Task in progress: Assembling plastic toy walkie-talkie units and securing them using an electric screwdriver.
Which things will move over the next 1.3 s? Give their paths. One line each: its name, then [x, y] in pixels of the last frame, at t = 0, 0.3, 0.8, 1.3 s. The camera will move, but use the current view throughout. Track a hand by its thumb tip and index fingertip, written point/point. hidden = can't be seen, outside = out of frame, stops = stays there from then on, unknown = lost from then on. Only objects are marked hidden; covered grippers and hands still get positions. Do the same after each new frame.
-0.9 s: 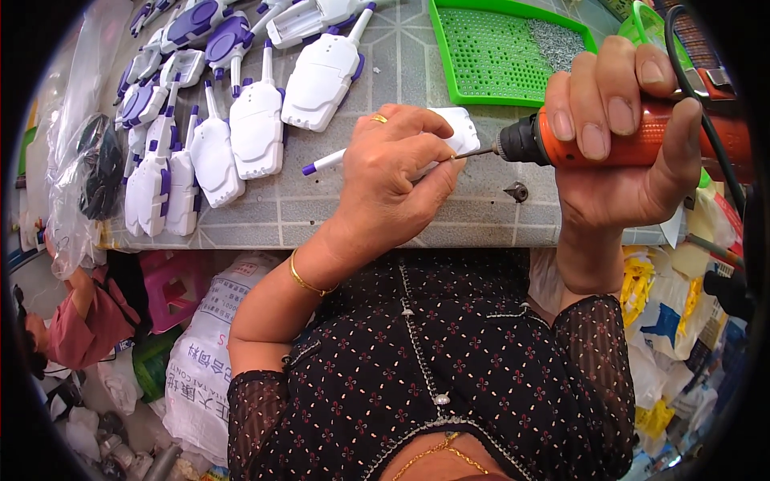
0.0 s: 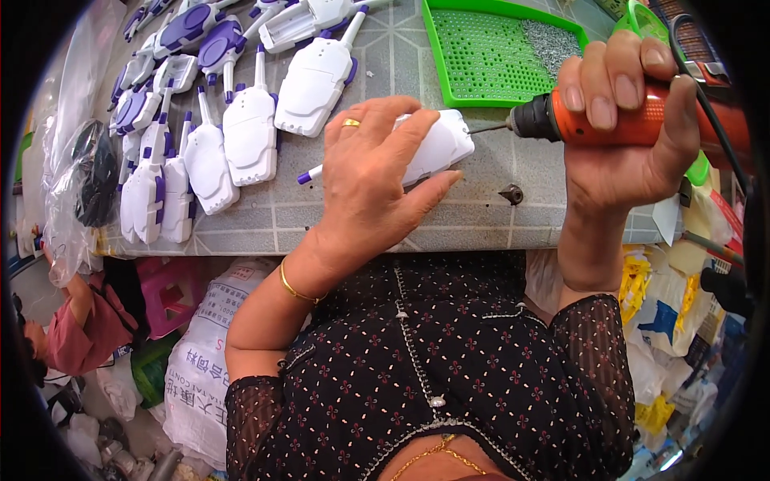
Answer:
orange electric screwdriver: [620, 115] [601, 98] [585, 97] [575, 95]
right hand: [699, 104]/[655, 65] [646, 71]/[608, 50] [628, 68]/[590, 48] [614, 61]/[577, 48]

